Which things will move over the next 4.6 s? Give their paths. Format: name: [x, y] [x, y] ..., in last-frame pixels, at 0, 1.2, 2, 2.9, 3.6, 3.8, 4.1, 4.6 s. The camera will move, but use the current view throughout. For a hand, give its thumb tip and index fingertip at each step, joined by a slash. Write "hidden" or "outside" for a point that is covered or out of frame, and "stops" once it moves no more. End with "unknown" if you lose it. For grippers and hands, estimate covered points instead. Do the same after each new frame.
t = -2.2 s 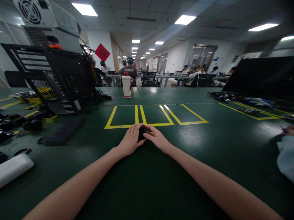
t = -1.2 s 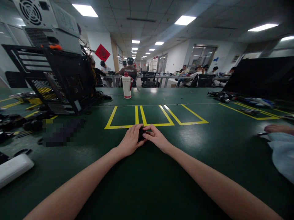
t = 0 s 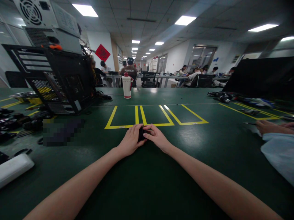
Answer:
black computer mouse: [141, 134] [141, 134] [141, 134] [141, 133] [141, 134] [141, 133] [135, 132] [135, 132]
left hand: [145, 140]/[145, 126] [145, 139]/[145, 126] [145, 139]/[144, 126] [144, 140]/[144, 126] [144, 140]/[143, 126] [144, 139]/[143, 125] [141, 135]/[137, 124] [141, 136]/[137, 124]

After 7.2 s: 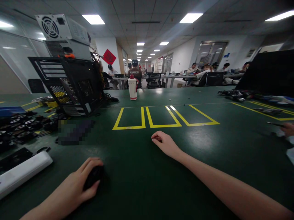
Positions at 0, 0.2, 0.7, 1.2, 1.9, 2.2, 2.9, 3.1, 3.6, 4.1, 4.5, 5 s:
black computer mouse: [93, 177] [135, 140] [147, 127] [148, 132] stops
left hand: [97, 178]/[102, 164] [139, 144]/[140, 135] [151, 132]/[150, 120] [153, 139]/[152, 123] [152, 140]/[151, 125] stops
right hand: [154, 140]/[152, 139] [153, 134]/[152, 133] [151, 125]/[150, 124] [151, 131]/[150, 125] [152, 135]/[151, 128] [151, 131]/[150, 127] stops

